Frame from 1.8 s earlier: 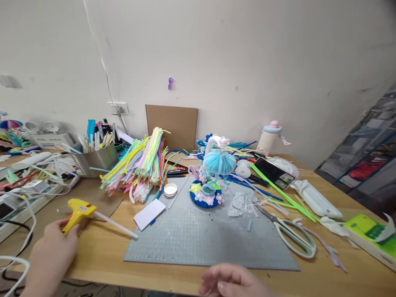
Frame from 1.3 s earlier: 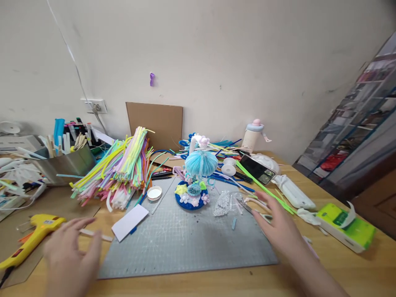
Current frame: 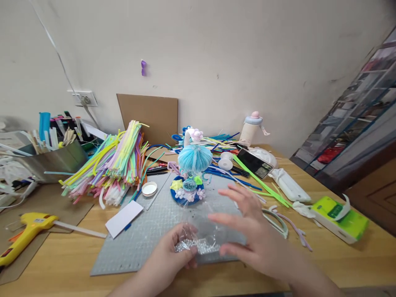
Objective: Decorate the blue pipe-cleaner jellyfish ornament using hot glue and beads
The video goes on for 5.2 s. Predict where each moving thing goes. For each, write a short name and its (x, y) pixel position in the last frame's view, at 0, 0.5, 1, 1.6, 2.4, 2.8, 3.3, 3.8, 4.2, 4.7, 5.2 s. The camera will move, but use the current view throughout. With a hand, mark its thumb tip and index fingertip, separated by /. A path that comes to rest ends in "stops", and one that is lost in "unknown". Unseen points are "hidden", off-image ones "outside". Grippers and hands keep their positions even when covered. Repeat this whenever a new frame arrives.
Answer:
clear bag of white beads: (199, 237) (187, 244) (191, 233) (194, 241) (197, 248) (191, 235) (190, 239) (194, 239) (194, 239) (192, 245) (199, 245)
left hand: (199, 248)/(197, 236) (178, 248)/(178, 242) (178, 230)/(182, 232) (182, 240)/(184, 242) (179, 233)/(180, 243) (179, 223)/(180, 227) (177, 219)/(175, 223) (173, 218)/(175, 212) (171, 219)/(174, 217) (162, 256)/(170, 240) (172, 257)/(188, 249)
right hand: (225, 241)/(215, 215) (211, 233)/(213, 238) (209, 224)/(211, 226) (212, 219)/(219, 219) (232, 196)/(230, 211) (198, 236)/(196, 236) (199, 237)/(196, 232) (200, 227)/(201, 239) (204, 227)/(203, 237) (201, 234)/(199, 240) (223, 230)/(223, 215)

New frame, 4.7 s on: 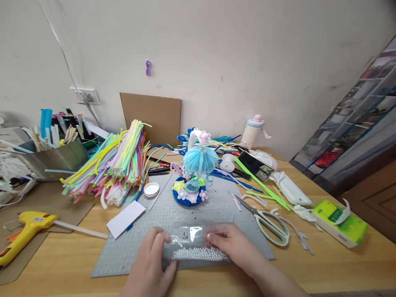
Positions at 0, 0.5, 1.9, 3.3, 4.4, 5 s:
clear bag of white beads: (195, 246) (201, 247) (199, 242) (198, 240) (193, 234) (196, 231)
left hand: (166, 257)/(174, 241) (176, 259)/(192, 250) (184, 249)/(187, 242) (176, 242)/(181, 242) (176, 233)/(172, 242) (174, 242)/(188, 233)
right hand: (206, 235)/(203, 241) (227, 232)/(227, 217) (219, 248)/(211, 239) (220, 237)/(212, 240) (212, 226)/(213, 235) (207, 226)/(203, 221)

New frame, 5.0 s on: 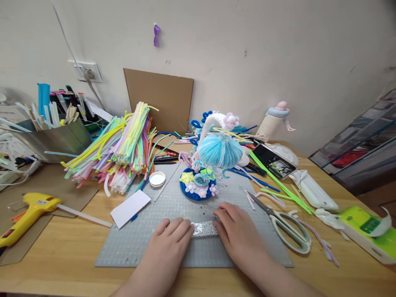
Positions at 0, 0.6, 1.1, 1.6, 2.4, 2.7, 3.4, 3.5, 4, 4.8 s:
clear bag of white beads: (204, 229) (196, 230) (196, 229) (202, 211) (200, 205) (201, 205) (203, 201) (203, 201) (204, 203) (206, 213)
left hand: (180, 238)/(195, 229) (192, 259)/(197, 224) (183, 242)/(188, 218) (187, 192)/(186, 199) (182, 204)/(186, 192) (184, 203)/(186, 193) (184, 194)/(184, 195) (185, 193)/(184, 194) (183, 191)/(185, 197) (190, 213)/(184, 222)
right hand: (217, 224)/(212, 217) (203, 265)/(196, 223) (213, 247)/(202, 219) (216, 201)/(211, 208) (219, 205)/(212, 201) (220, 207)/(213, 203) (229, 204)/(216, 194) (230, 205)/(216, 193) (232, 197)/(219, 195) (227, 196)/(217, 196)

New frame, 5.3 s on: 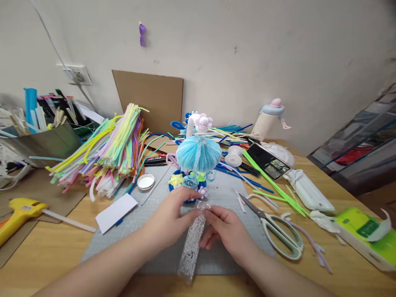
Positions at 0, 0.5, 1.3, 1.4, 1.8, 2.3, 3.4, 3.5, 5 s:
clear bag of white beads: (192, 246) (198, 249) (213, 240) (213, 240) (214, 243) (215, 241) (194, 237) (191, 238) hidden
left hand: (197, 208)/(199, 199) (205, 209)/(209, 207) (201, 204)/(200, 207) (201, 205)/(199, 208) (201, 206)/(203, 206) (201, 210)/(202, 213) (181, 212)/(172, 223) (171, 211)/(165, 222) (159, 189)/(163, 183)
right hand: (202, 210)/(199, 217) (207, 207)/(205, 220) (205, 208)/(198, 212) (204, 212)/(199, 213) (204, 216)/(200, 216) (203, 212)/(200, 213) (193, 236)/(195, 249) (193, 239)/(195, 251) unknown

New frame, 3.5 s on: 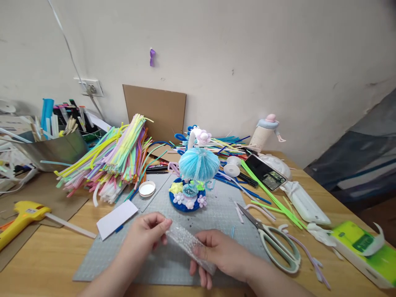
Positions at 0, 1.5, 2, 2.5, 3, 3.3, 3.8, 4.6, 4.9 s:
clear bag of white beads: (191, 247) hidden (140, 172) (139, 180) stops
left hand: (173, 217)/(167, 228) (161, 196)/(165, 191) (150, 188)/(158, 186) (168, 198)/(169, 184) (170, 199)/(169, 184) (170, 200)/(170, 183) (171, 200)/(168, 182) (168, 198)/(166, 177) (169, 196)/(164, 177)

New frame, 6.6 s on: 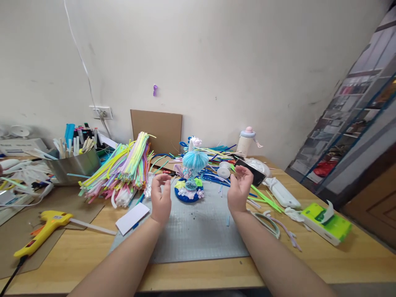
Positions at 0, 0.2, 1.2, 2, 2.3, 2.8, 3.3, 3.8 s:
left hand: (169, 179)/(169, 176) (182, 160)/(178, 149) (198, 169)/(194, 151) (198, 163)/(194, 154) (198, 162)/(195, 154) (199, 164)/(195, 154) (198, 164)/(192, 153) (193, 156)/(194, 153)
right hand: (232, 174)/(238, 166) (220, 157)/(217, 152) (197, 164)/(198, 147) (197, 159)/(191, 155) (198, 157)/(190, 156) (196, 160)/(194, 149) (205, 148)/(204, 154) (206, 158)/(202, 153)

